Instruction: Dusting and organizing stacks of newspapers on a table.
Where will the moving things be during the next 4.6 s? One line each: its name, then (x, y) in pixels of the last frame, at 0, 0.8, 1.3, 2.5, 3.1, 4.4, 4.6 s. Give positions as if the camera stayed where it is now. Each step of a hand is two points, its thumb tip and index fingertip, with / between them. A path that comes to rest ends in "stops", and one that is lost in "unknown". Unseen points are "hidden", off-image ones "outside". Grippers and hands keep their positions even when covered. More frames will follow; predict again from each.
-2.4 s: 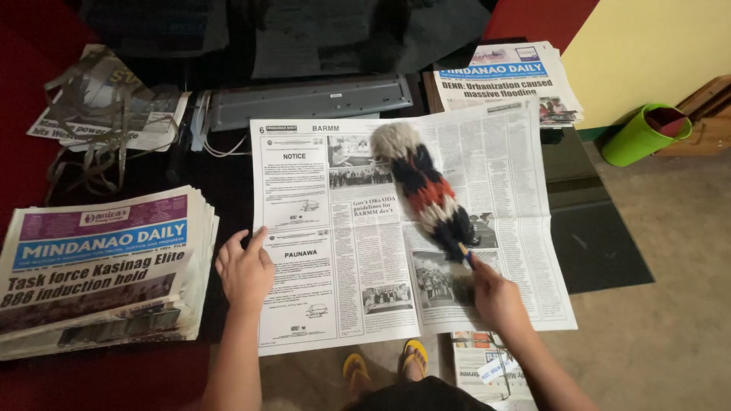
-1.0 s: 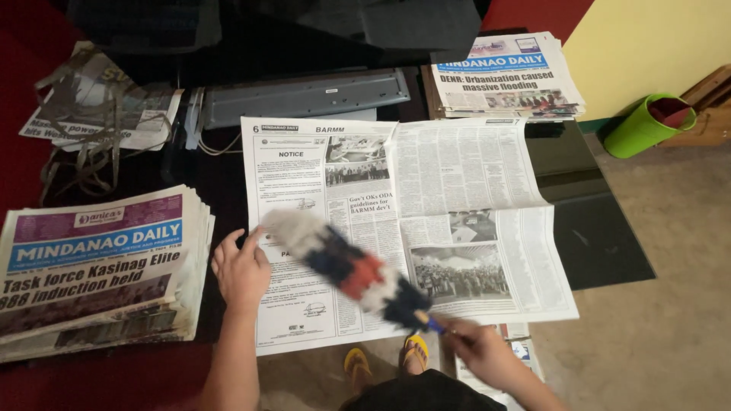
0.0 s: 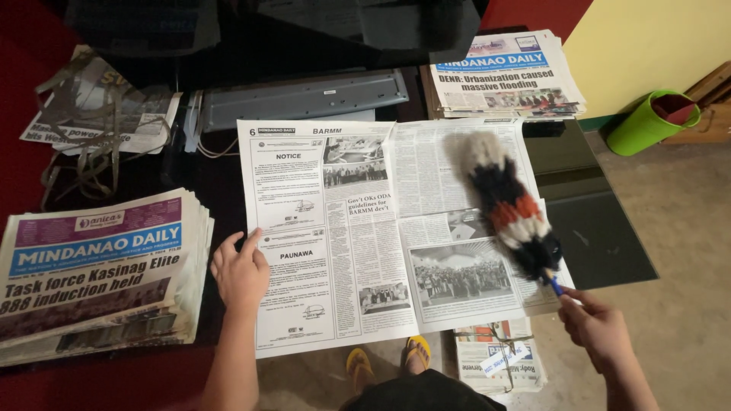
black, white and orange yarn duster: (516, 212) (572, 193) stops
newspaper with 'NorthMin cities' headline: (397, 228) (397, 230) (399, 226) (392, 236) (348, 237) (348, 245) (366, 250)
left hand: (257, 252)/(259, 232) (257, 251)/(258, 233) (257, 251)/(257, 234) (263, 249)/(261, 232) (289, 244)/(300, 234) (278, 254)/(270, 255) (300, 251)/(299, 248)
right hand: (564, 301)/(556, 292) (603, 282)/(623, 271) (566, 294)/(582, 286) (421, 332)/(411, 308) (339, 371)/(340, 362) (432, 327)/(441, 312) (454, 336)/(446, 310)

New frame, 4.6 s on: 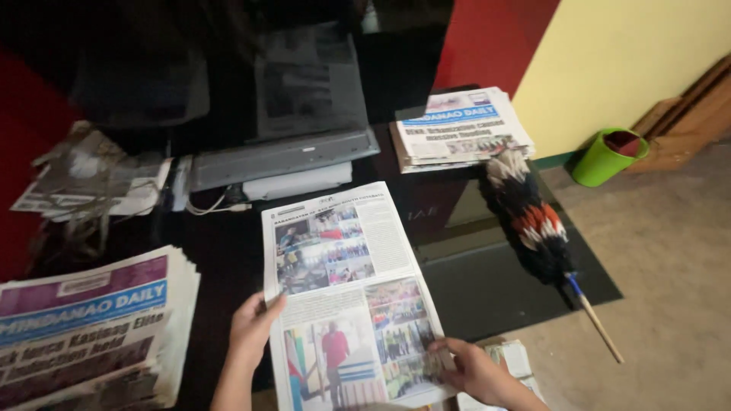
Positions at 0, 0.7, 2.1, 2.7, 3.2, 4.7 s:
black, white and orange yarn duster: (535, 221) (535, 221) (400, 211) (347, 348) (410, 259) (481, 218)
newspaper with 'NorthMin cities' headline: (348, 291) (358, 288) (350, 288) (297, 260) (302, 283) (364, 263)
left hand: (283, 298)/(282, 295) (282, 281)/(258, 254) (285, 297)/(277, 294) (270, 336)/(232, 333) (269, 347)/(257, 344) (306, 353)/(320, 333)
right hand: (442, 373)/(432, 346) (458, 335)/(448, 308) (457, 293)/(448, 274) (454, 383)/(422, 365) (476, 328)/(464, 305) (437, 308)/(425, 289)

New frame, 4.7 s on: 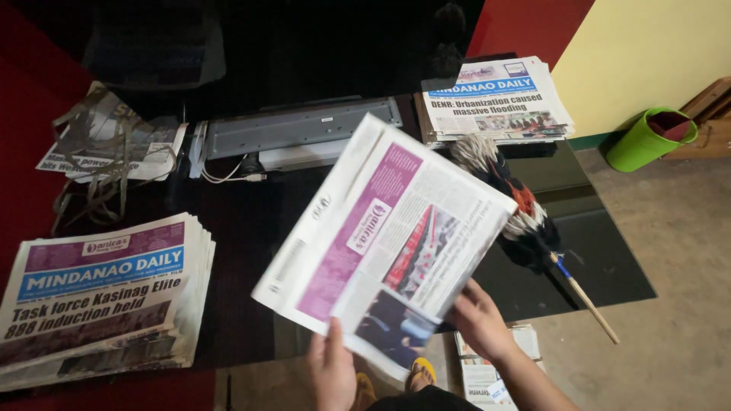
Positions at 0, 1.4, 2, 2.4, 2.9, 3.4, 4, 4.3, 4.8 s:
newspaper with 'NorthMin cities' headline: (386, 242) (399, 255) (406, 253) (405, 254) (400, 253) (398, 243) stops
left hand: (323, 325)/(338, 307) (376, 325)/(357, 301) (377, 327)/(364, 299) (373, 327)/(359, 299) (377, 346)/(370, 326) (381, 346)/(373, 321) stops
right hand: (458, 294)/(447, 274) (395, 349)/(394, 303) (409, 340)/(392, 314) (404, 346)/(386, 319) (402, 348)/(383, 319) (405, 326)/(382, 304) (402, 330)/(382, 306) (398, 329)/(381, 305) (385, 346)/(382, 304)

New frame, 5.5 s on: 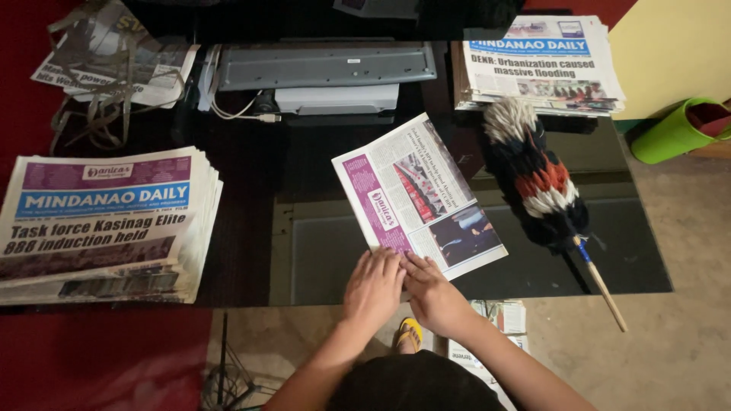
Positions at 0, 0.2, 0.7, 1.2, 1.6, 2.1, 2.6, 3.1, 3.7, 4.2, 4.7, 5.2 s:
newspaper with 'NorthMin cities' headline: (419, 203) (418, 199) (422, 203) (420, 208) (416, 210) (414, 212) (413, 211) (418, 212) (420, 221) (416, 216) (418, 218) (404, 251)
left hand: (403, 269)/(394, 254) (399, 251)/(395, 245) (397, 215)/(382, 188) (396, 218)/(382, 191) (398, 218)/(382, 192) (397, 218)/(381, 193) (397, 219)/(381, 193) (396, 218)/(382, 191) (401, 223)/(386, 194) (471, 233)/(475, 206) (471, 235)/(476, 208) (466, 258)/(457, 237)
right hand: (415, 297)/(403, 275) (416, 289)/(397, 268) (418, 272)/(399, 261) (417, 214)/(435, 177) (418, 194)/(446, 158) (403, 161)/(435, 130) (403, 152)/(432, 121) (446, 193)/(465, 166) (475, 234)/(480, 210) (484, 251)/(490, 232) (492, 300)/(497, 282) (465, 296)/(482, 280)

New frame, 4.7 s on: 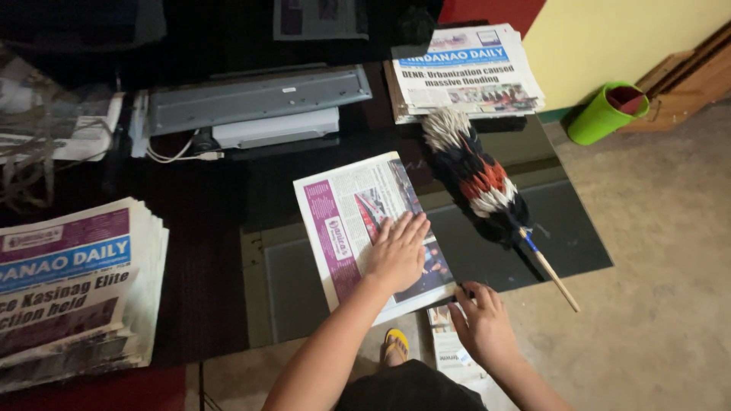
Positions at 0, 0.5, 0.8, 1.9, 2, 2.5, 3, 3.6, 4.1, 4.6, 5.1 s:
newspaper with 'NorthMin cities' headline: (373, 236) (363, 274) (342, 256) outside outside outside stops
newspaper with 'DENR: Urbanization' headline: (465, 71) (465, 71) (465, 71) (465, 71) (465, 71) (465, 71) (470, 81) (444, 95) (356, 242) (356, 247) (345, 278)
left hand: (426, 247)/(427, 219) (423, 271)/(413, 250) (390, 236)/(366, 220) outside outside outside (326, 290)/(310, 272) (324, 293)/(310, 278) (280, 276)/(249, 256) (295, 281)/(283, 270) (204, 258)/(209, 244)
right hand: (454, 309)/(456, 290) (428, 308)/(442, 290) (411, 341)/(395, 325) (377, 294)/(376, 283) (377, 293)/(376, 282) (403, 262)/(407, 255) (430, 125)/(431, 111) (421, 137)/(415, 131) (328, 325)/(332, 315) (416, 273)/(440, 242) (486, 253)/(475, 251)

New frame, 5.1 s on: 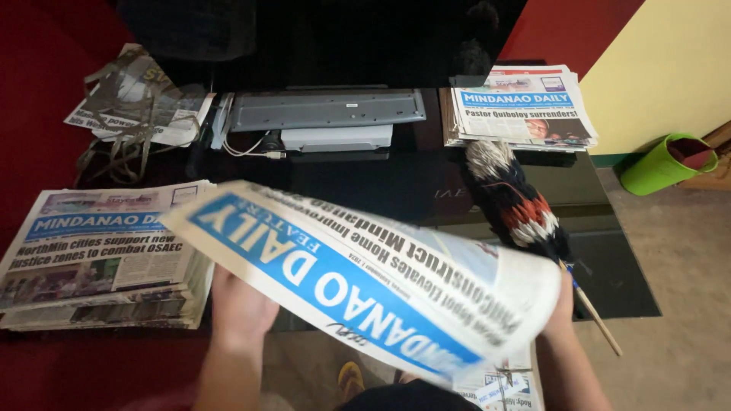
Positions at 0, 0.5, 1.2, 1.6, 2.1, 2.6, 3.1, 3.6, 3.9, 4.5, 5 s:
black, white and orange yarn duster: (527, 215) (527, 215) (527, 215) (527, 215) (527, 215) (408, 243) (593, 216) (584, 209) stops
newspaper with 'DENR: Urbanization' headline: (383, 280) (391, 263) (399, 240) (401, 246) (392, 240) (403, 235) (406, 230) (396, 232) (387, 233) (381, 245) (345, 254)
left hand: (265, 239)/(271, 228) (335, 243)/(332, 247) (340, 231)/(340, 230) (342, 230)/(342, 232) (335, 225)/(326, 231) (352, 227)/(328, 216) (370, 243)/(344, 216) (433, 328)/(428, 333) (417, 334)/(412, 332) (365, 312)/(363, 319) (258, 320)/(234, 316)
right hand: (525, 276)/(513, 274) (453, 237)/(456, 249) (458, 224)/(459, 230) (456, 225)/(460, 226) (500, 219)/(510, 213) (460, 304)/(458, 273) (591, 280)/(607, 261) (569, 268)/(613, 252) (523, 269)/(543, 252) (468, 254)/(468, 254) (452, 243)/(450, 242)

